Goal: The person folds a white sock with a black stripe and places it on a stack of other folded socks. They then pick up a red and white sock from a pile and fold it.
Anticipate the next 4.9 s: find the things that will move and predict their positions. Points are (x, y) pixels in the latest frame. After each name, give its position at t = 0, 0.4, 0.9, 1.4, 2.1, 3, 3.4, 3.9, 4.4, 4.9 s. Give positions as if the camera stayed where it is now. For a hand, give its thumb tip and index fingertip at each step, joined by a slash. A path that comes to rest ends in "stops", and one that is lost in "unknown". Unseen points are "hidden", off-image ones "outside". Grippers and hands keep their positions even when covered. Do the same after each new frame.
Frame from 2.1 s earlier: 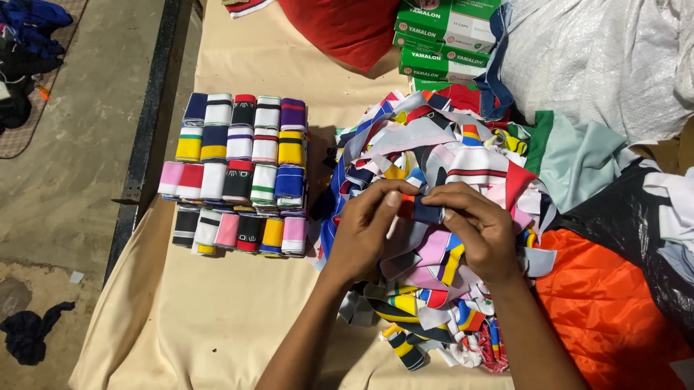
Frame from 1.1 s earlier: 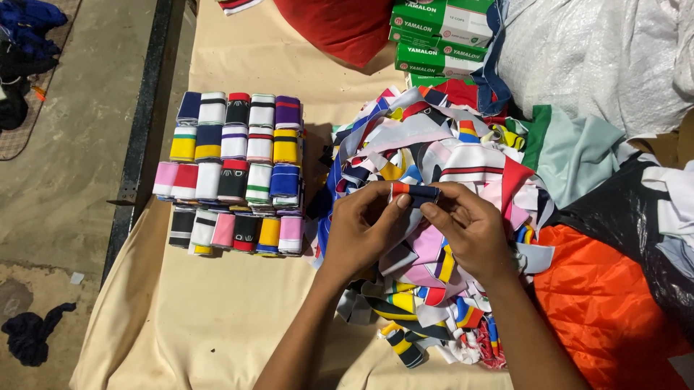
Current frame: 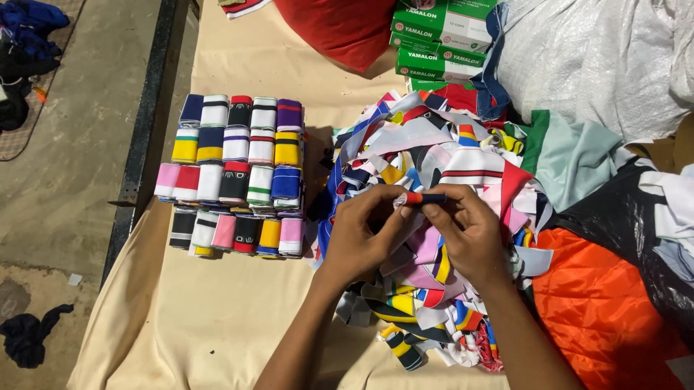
navy, orange and white striped fabric strip: (421, 199) (415, 213) (448, 202) (422, 202) (422, 201) (421, 202) (421, 205) (416, 196) (431, 205) (530, 167)
left hand: (409, 208)/(412, 190) (389, 207)/(414, 194) (432, 215)/(429, 186) (406, 205)/(418, 190) (416, 204)/(418, 192) (417, 206)/(416, 180) (421, 201)/(421, 190) (417, 196)/(418, 187) (428, 214)/(425, 201) (462, 278)/(451, 270)
right hand: (432, 209)/(430, 194) (447, 218)/(435, 207) (455, 214)/(454, 198) (437, 208)/(432, 194) (429, 211)/(427, 198) (436, 213)/(432, 189) (433, 210)/(429, 196) (432, 205)/(429, 178) (439, 220)/(442, 202) (531, 182)/(546, 172)

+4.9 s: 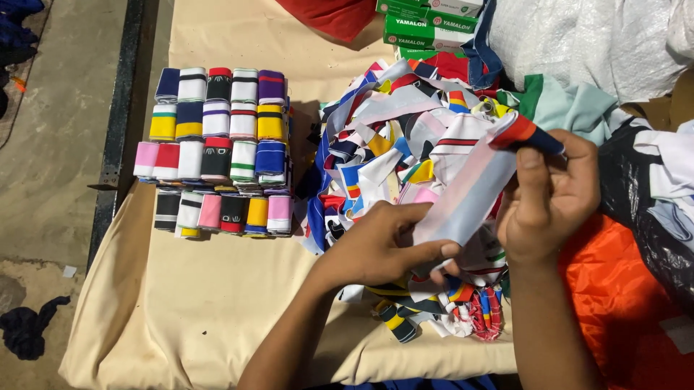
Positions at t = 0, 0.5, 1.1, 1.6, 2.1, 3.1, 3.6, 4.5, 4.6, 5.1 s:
navy, orange and white striped fabric strip: (525, 136) (497, 131) (416, 183) (420, 192) (417, 175) (414, 173) (420, 175) (423, 175) (417, 180) (416, 177)
left hand: (455, 255)/(444, 248) (447, 287)/(424, 292) (408, 195)/(411, 174) (385, 185)/(416, 168) (416, 187)/(418, 164) (409, 184)/(406, 163) (411, 189)/(412, 170) (413, 187)/(412, 163) (409, 185)/(411, 166) (414, 185)/(412, 171)
right hand: (526, 153)/(542, 142) (501, 145)/(512, 132) (432, 188)/(432, 172) (457, 194)/(446, 175) (434, 184)/(440, 157) (430, 183)/(427, 165) (428, 183)/(425, 168) (440, 179)/(433, 169) (441, 181)/(425, 174) (427, 186)/(429, 165)

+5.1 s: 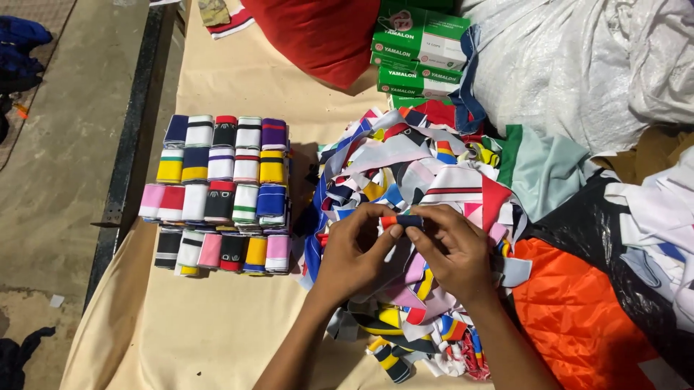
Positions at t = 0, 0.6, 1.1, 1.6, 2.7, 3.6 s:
left hand: (400, 229)/(398, 216) (400, 226)/(404, 213) (396, 237)/(403, 210) (401, 224)/(399, 201) (403, 223)/(405, 215) (406, 231)/(404, 204)
right hand: (412, 229)/(413, 210) (408, 231)/(410, 218) (417, 224)/(413, 215) (414, 227)/(410, 212) (415, 222)/(408, 207) (425, 232)/(417, 196)

